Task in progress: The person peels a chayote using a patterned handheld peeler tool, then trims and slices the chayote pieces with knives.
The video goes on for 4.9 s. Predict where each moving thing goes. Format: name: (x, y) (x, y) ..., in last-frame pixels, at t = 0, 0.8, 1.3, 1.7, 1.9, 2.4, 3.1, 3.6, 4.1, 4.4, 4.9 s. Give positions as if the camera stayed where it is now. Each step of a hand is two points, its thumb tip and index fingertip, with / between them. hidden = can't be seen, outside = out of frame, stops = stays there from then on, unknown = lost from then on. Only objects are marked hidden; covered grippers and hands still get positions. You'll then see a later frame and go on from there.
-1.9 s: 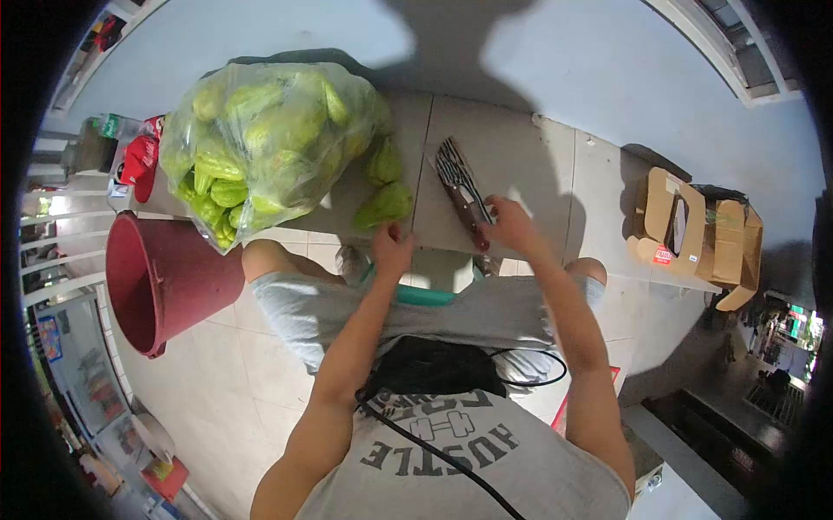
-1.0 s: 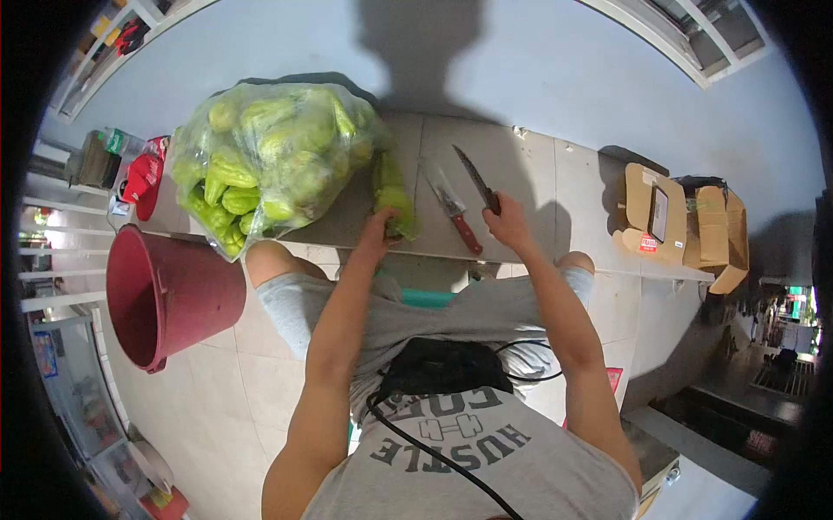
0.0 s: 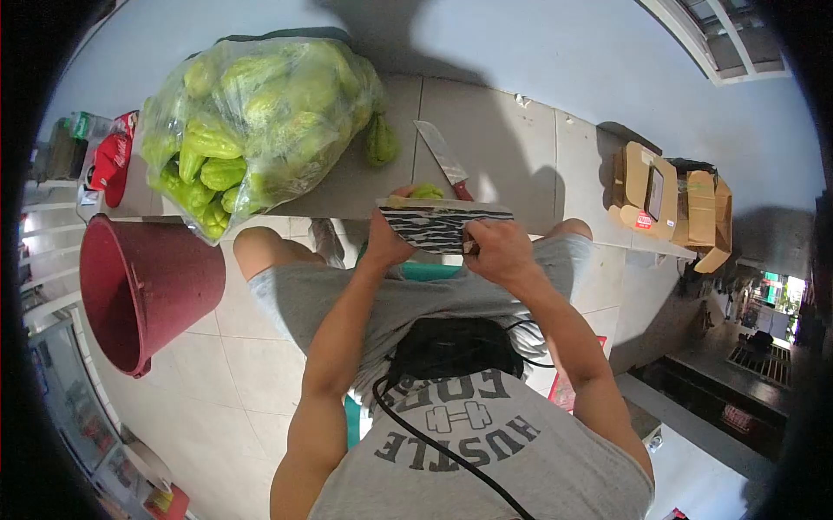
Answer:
zebra-striped knife: (444, 226) (452, 235) (507, 187) (499, 179) (480, 188) (438, 211) (491, 164) (450, 207) (506, 166) (503, 172) (437, 200)
green chayote: (422, 196) (432, 203) (422, 197) (399, 182) (402, 177) (425, 176) (431, 188) (431, 179) (423, 173) (408, 173) (427, 167)
left hand: (436, 224)/(423, 192) (442, 229)/(431, 200) (429, 205)/(420, 181) (420, 205)/(414, 185) (424, 200)/(410, 174) (438, 214)/(414, 172) (447, 211)/(424, 174) (443, 216)/(422, 172) (442, 202)/(414, 160) (412, 200)/(407, 164) (432, 201)/(410, 161)
right hand: (469, 249)/(472, 238) (475, 257)/(481, 245) (522, 214)/(529, 208) (514, 209)/(521, 207) (502, 213)/(508, 208) (459, 232)/(466, 222) (509, 194)/(513, 189) (476, 226)/(483, 216) (519, 193)/(524, 194) (516, 201)/(521, 199) (460, 224)/(468, 214)

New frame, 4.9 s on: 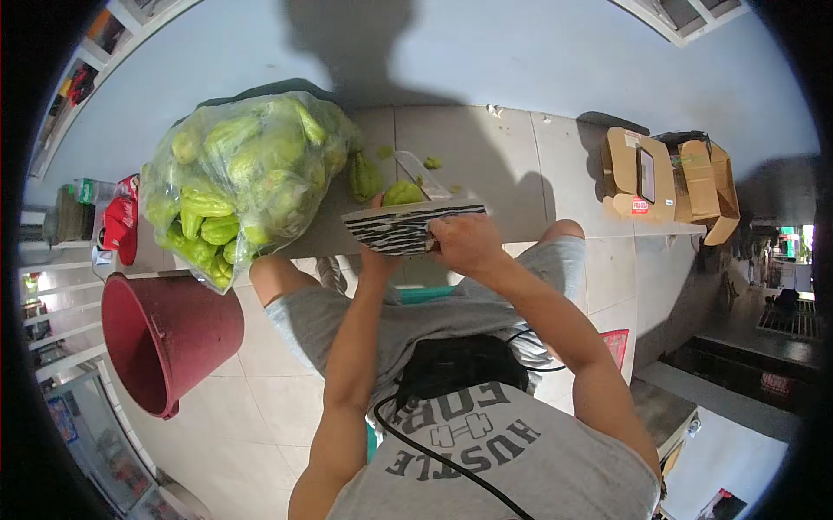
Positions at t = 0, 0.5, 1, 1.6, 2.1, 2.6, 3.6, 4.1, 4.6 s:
zebra-striped knife: (411, 227) (437, 198) (462, 183) (423, 226) (393, 241) (410, 234) (412, 237) (409, 242) (427, 217)
green chayote: (404, 196) (395, 214) (398, 206) (378, 197) (384, 207) (394, 203) (396, 205) (400, 208) (400, 240)
left hand: (412, 227)/(383, 194) (406, 230)/(378, 201) (402, 218)/(383, 197) (354, 198)/(384, 193) (363, 207)/(387, 203) (373, 204)/(396, 204) (372, 208)/(399, 207) (376, 214)/(400, 215) (379, 215)/(399, 213)
right hand: (436, 246)/(443, 235) (455, 227)/(461, 219) (477, 203)/(483, 206) (448, 242)/(450, 232) (421, 254)/(425, 245) (437, 250)/(442, 237) (443, 257)/(445, 244) (442, 254)/(446, 241) (449, 244)/(451, 232)

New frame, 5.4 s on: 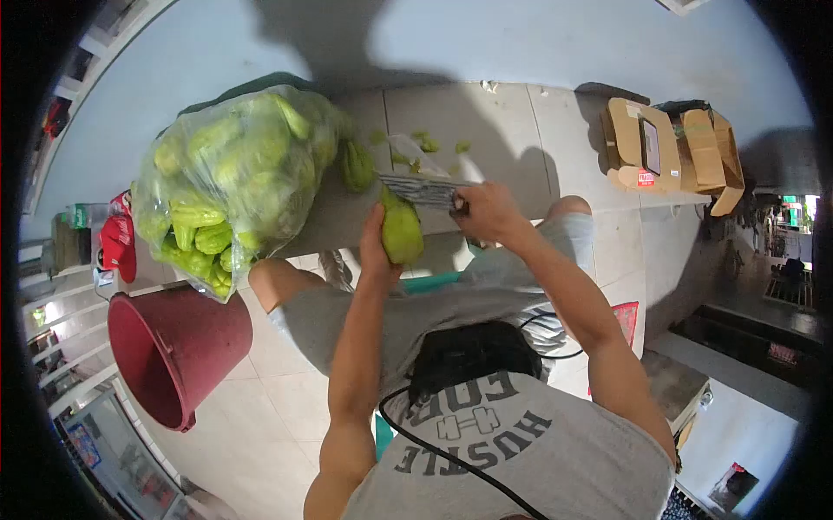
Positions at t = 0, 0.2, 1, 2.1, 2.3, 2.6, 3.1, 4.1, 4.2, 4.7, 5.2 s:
zebra-striped knife: (428, 192) (414, 231) (422, 232) (416, 230) (403, 239) (401, 239) (432, 196) (393, 258) (392, 259) (410, 237) (398, 270)
green chayote: (401, 227) (395, 197) (382, 201) (379, 201) (386, 201) (389, 199) (393, 220) (379, 214) (378, 214) (376, 210) (386, 214)
left hand: (376, 206)/(400, 206) (367, 205)/(393, 201) (356, 199)/(390, 191) (355, 205)/(383, 193) (358, 211)/(392, 199) (358, 209)/(390, 194) (364, 207)/(401, 198) (352, 213)/(385, 204) stops
right hand: (455, 226)/(458, 214) (449, 245)/(451, 232) (454, 245)/(459, 232) (442, 254)/(446, 241) (440, 255)/(443, 245) (440, 253)/(442, 242) (452, 225)/(456, 214) (424, 266)/(431, 261) (425, 264)/(432, 258) (441, 259)/(444, 248) (438, 275)/(442, 266)

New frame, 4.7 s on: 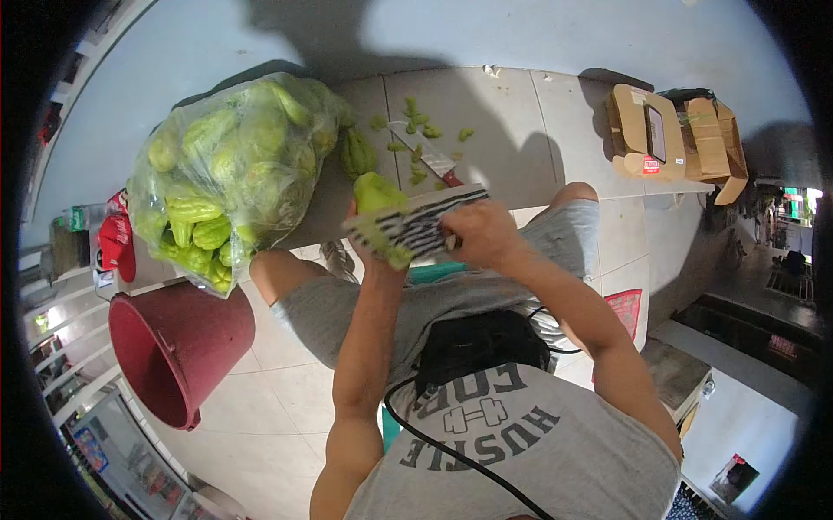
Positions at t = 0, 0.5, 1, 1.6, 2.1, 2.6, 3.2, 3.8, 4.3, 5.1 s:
zebra-striped knife: (415, 226) (404, 261) (411, 243) (416, 242) (403, 270) (425, 223) (425, 220) (452, 168) (404, 250) (399, 256)
green chayote: (379, 199) (390, 202) (385, 200) (393, 198) (400, 202) (394, 193) (401, 201) (389, 207) (378, 203) (376, 203)
left hand: (351, 203)/(386, 189) (353, 198)/(392, 188) (355, 202)/(392, 191) (369, 200)/(390, 186) (375, 202)/(391, 188) (370, 205)/(387, 187) (374, 204)/(397, 189) (355, 198)/(391, 177) (344, 197)/(385, 185) (342, 201)/(381, 186)
right hand: (447, 248)/(451, 237) (445, 265)/(450, 256) (447, 259)/(452, 252) (454, 262)/(458, 252) (449, 267)/(453, 255) (456, 246)/(458, 234) (455, 236)/(456, 224) (463, 193)/(468, 187) (441, 254)/(446, 245) (440, 256)/(440, 245)

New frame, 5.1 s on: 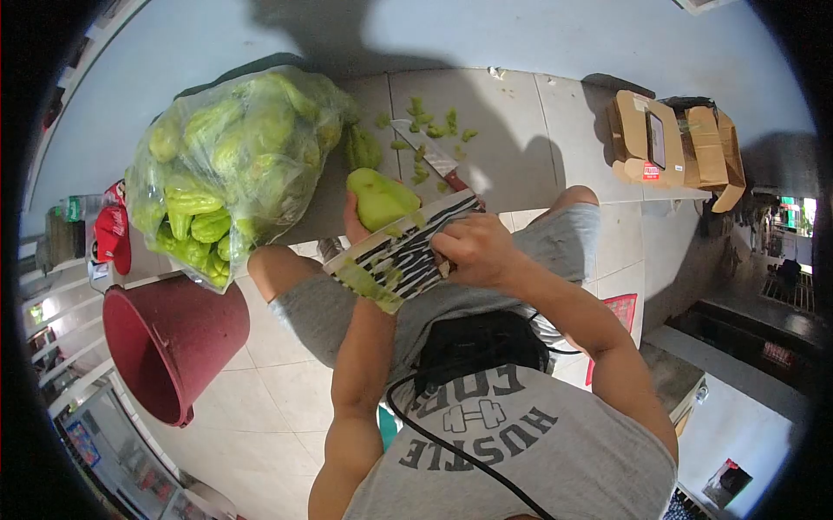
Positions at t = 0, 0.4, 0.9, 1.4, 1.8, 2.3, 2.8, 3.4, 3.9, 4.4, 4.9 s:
zebra-striped knife: (404, 253) (410, 247) (431, 221) (429, 222) (441, 181) (464, 161) (406, 240) (417, 233) (442, 207) (427, 238) (449, 191)
green chayote: (381, 200) (388, 198) (388, 196) (399, 196) (407, 215) (393, 201) (385, 194) (385, 192) (395, 206) (398, 192) (409, 217)
left hand: (346, 197)/(386, 183) (350, 195)/(386, 180) (356, 194)/(390, 179) (371, 198)/(400, 183) (374, 198)/(401, 181) (361, 192)/(394, 172) (353, 189)/(389, 178) (357, 191)/(384, 177) (367, 193)/(388, 180) (369, 195)/(397, 181) (379, 198)/(403, 183)
right hand: (444, 255)/(446, 244) (453, 252)/(454, 238) (465, 249)/(464, 233) (463, 236)/(463, 224) (467, 213)/(467, 202) (467, 189)/(476, 184) (439, 250)/(444, 241) (457, 242)/(457, 231) (473, 232)/(477, 221) (467, 245)/(467, 232) (469, 219)/(473, 207)

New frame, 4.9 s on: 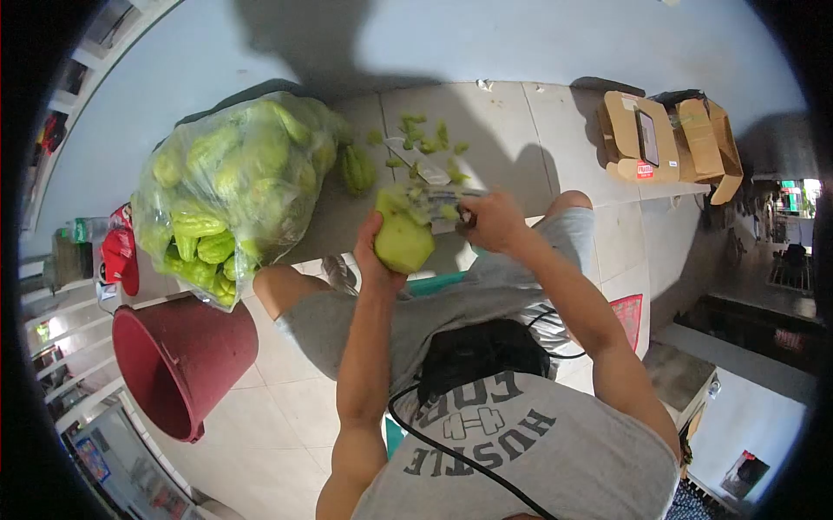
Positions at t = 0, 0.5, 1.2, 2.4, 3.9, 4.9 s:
zebra-striped knife: (440, 205) (451, 172) (417, 240) (430, 227) (407, 252) (438, 210)
green chayote: (402, 233) (388, 218) (374, 209) (395, 210) (384, 212) (403, 233)
left hand: (373, 216)/(395, 200) (354, 206)/(384, 188) (351, 211)/(380, 199) (382, 215)/(393, 196) (358, 210)/(385, 203) (377, 217)/(393, 199)
right hand: (461, 231)/(464, 219) (463, 202)/(470, 197) (449, 257)/(449, 244) (464, 241)/(466, 225) (444, 255)/(446, 247) (471, 242)/(473, 230)

